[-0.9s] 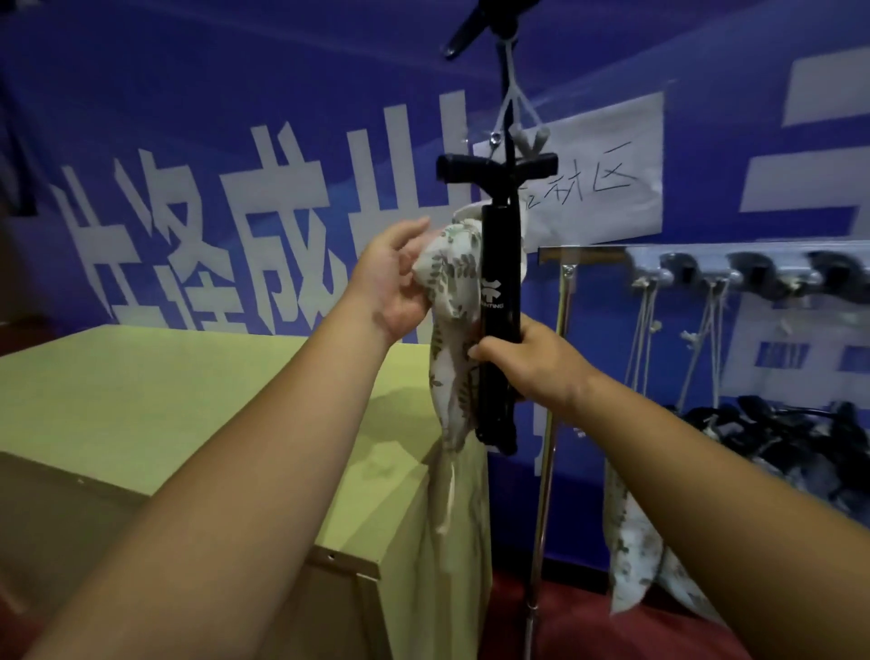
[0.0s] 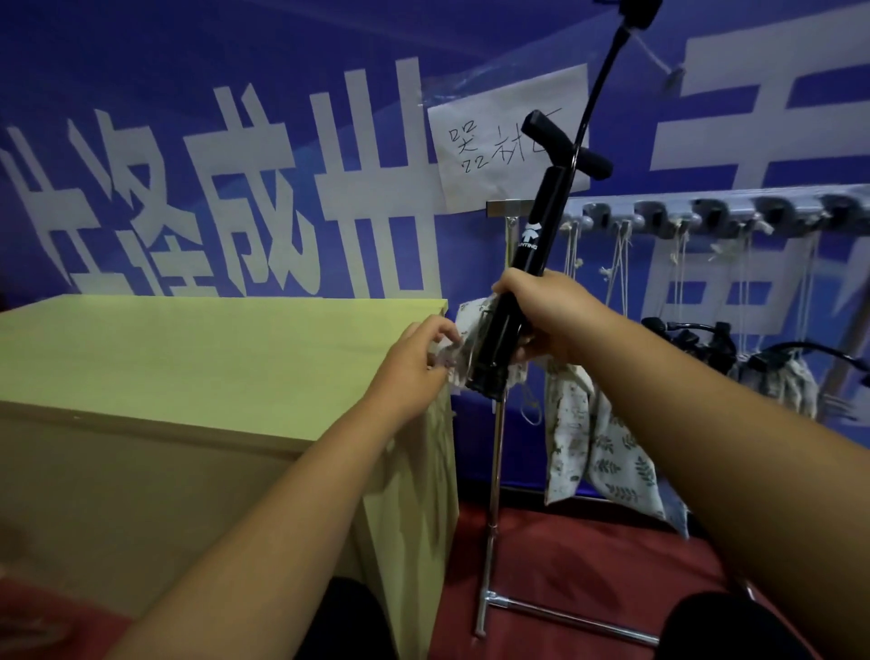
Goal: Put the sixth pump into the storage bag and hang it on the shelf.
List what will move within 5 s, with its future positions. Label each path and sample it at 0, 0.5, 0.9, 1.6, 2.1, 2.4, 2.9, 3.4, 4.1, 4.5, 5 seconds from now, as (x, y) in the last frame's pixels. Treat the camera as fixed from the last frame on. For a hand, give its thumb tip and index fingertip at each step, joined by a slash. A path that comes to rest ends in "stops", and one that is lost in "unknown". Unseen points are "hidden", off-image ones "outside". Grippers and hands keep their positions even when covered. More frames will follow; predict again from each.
black hand pump: (527, 259) (509, 348) (508, 323) (515, 309) (514, 328) (513, 351) (484, 416) (493, 503) (524, 504) (534, 502) (539, 490)
leaf-print drawstring bag: (469, 347) (477, 411) (446, 483) (478, 491) (478, 466) (471, 460) (488, 510) (474, 509) (488, 533) (494, 542) (528, 527)
left hand: (438, 364)/(460, 344) (447, 383)/(474, 352) (464, 375)/(470, 379) (466, 398)/(473, 406) (450, 372)/(474, 362) (447, 390)/(475, 367) (462, 412)/(466, 400) (435, 396)/(448, 423) (438, 392)/(467, 442) (447, 413)/(455, 470) (472, 384)/(491, 414)
right hand: (498, 291)/(502, 301) (496, 389)/(509, 408) (490, 363)/(488, 356) (486, 353)/(476, 336) (486, 369)/(482, 368) (485, 390)/(490, 394) (492, 446)/(487, 429) (523, 493)/(523, 495) (562, 483)/(564, 480) (605, 483)/(607, 493) (558, 445)/(560, 451)

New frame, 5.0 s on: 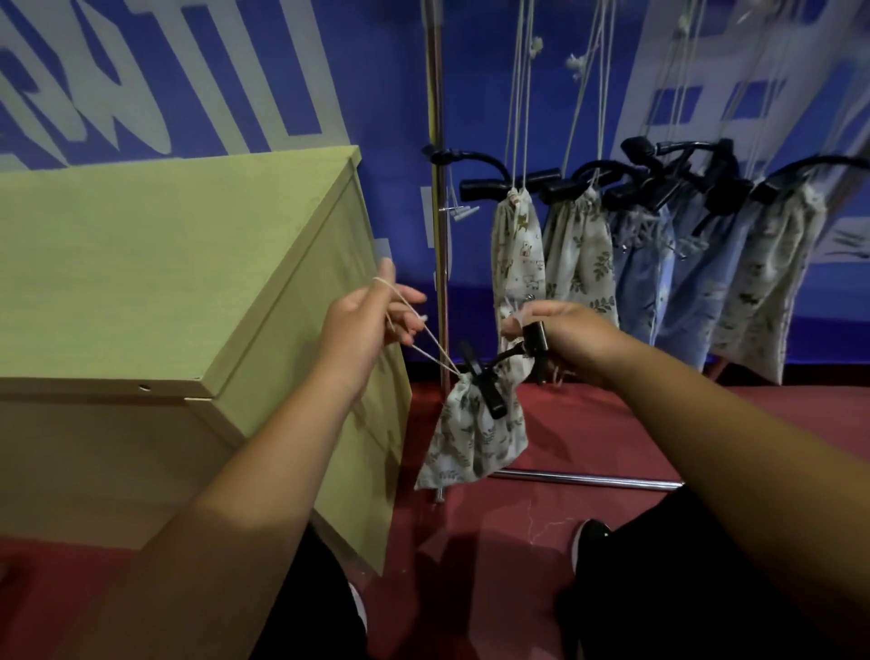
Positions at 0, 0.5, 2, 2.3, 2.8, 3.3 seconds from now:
black hand pump: (485, 388) (473, 395) (801, 238) outside outside outside
leaf-print drawstring bag: (473, 433) (410, 461) (776, 410) outside outside outside
left hand: (386, 262)/(419, 300) (463, 237)/(463, 246) outside outside outside outside
right hand: (507, 329)/(510, 335) (486, 236)/(468, 245) outside outside outside outside

